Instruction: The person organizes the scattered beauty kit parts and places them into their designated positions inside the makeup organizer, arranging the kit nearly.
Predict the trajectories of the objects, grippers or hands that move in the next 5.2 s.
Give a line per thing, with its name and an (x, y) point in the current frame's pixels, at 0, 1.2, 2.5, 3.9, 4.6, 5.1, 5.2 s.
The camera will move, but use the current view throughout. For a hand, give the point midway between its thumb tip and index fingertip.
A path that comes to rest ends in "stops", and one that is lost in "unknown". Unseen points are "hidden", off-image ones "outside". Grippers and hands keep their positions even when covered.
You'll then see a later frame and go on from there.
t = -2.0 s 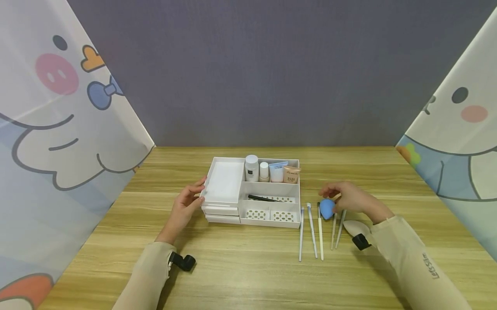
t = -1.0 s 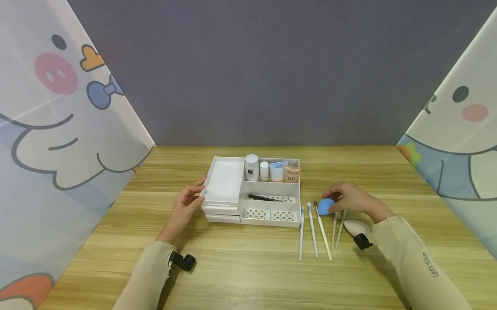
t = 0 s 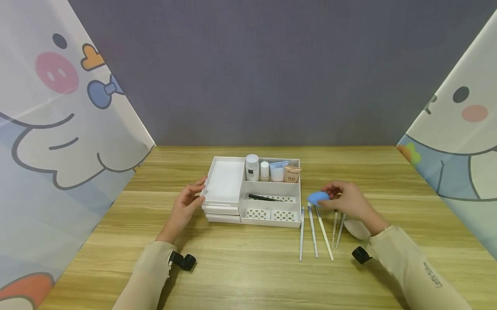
blue makeup sponge: (318, 199) (292, 199) (262, 208) (252, 212) stops
right hand: (323, 200) (298, 203) (264, 213) (254, 216) (265, 209) (282, 210) (287, 210)

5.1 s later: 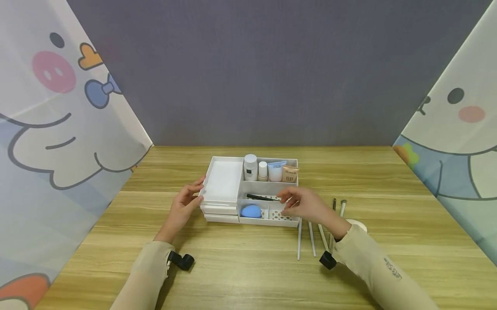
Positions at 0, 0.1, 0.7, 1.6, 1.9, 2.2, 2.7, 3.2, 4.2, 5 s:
cream makeup sponge: (358, 226) (358, 226) (358, 226) (358, 226) (358, 226) (358, 226) (355, 229) (353, 228) (328, 214) (303, 208)
right hand: (280, 209) (285, 209) (314, 207) (359, 216) (367, 222) (366, 227) (365, 236) (365, 235) (337, 220) (312, 214)

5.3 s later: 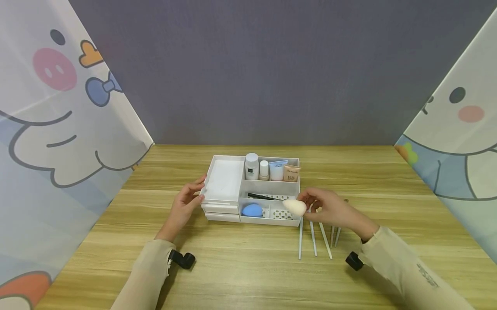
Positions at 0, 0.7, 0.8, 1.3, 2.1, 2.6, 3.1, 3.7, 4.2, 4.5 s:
cream makeup sponge: (295, 207) (283, 209) (283, 210) (284, 213) stops
pale gray makeup brush: (339, 233) (339, 233) (339, 233) (339, 233) (339, 233) (339, 233) (339, 233) (339, 233) (343, 222) (349, 222)
right hand: (302, 213) (290, 214) (289, 214) (289, 215) (297, 205) (307, 198) (326, 195) (345, 203) (348, 216) (347, 217)

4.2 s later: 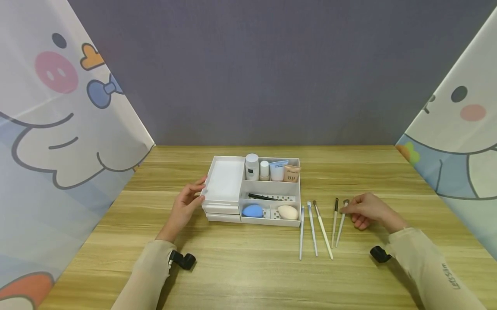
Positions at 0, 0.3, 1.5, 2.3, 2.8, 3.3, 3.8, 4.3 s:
pale gray makeup brush: (342, 223) (347, 223) (354, 218) (336, 203) (321, 196) (304, 190) (288, 185) (268, 178)
right hand: (349, 216) (348, 217) (350, 207) (339, 191) (325, 184) (309, 179) (292, 174) (272, 168)

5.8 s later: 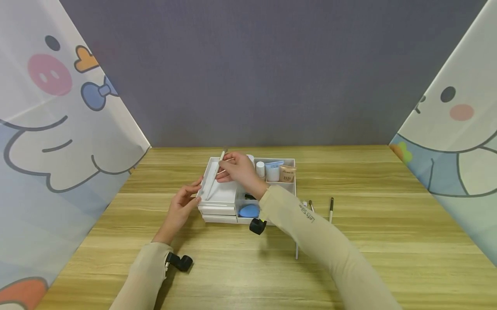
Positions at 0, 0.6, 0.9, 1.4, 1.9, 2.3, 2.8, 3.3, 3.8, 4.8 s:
right hand: (217, 162) (209, 166) (208, 173) (208, 174) (208, 167) (216, 165) (232, 171) (249, 180) (271, 187) (318, 201)

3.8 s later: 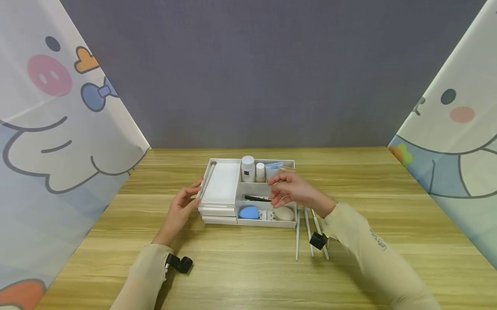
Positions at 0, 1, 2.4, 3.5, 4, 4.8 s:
beige makeup brush with dark tip: (332, 211) (332, 211) (329, 221) (326, 219) (322, 211) (302, 200)
right hand: (271, 188) (318, 202) (328, 219) (324, 213) (322, 199) (300, 186)

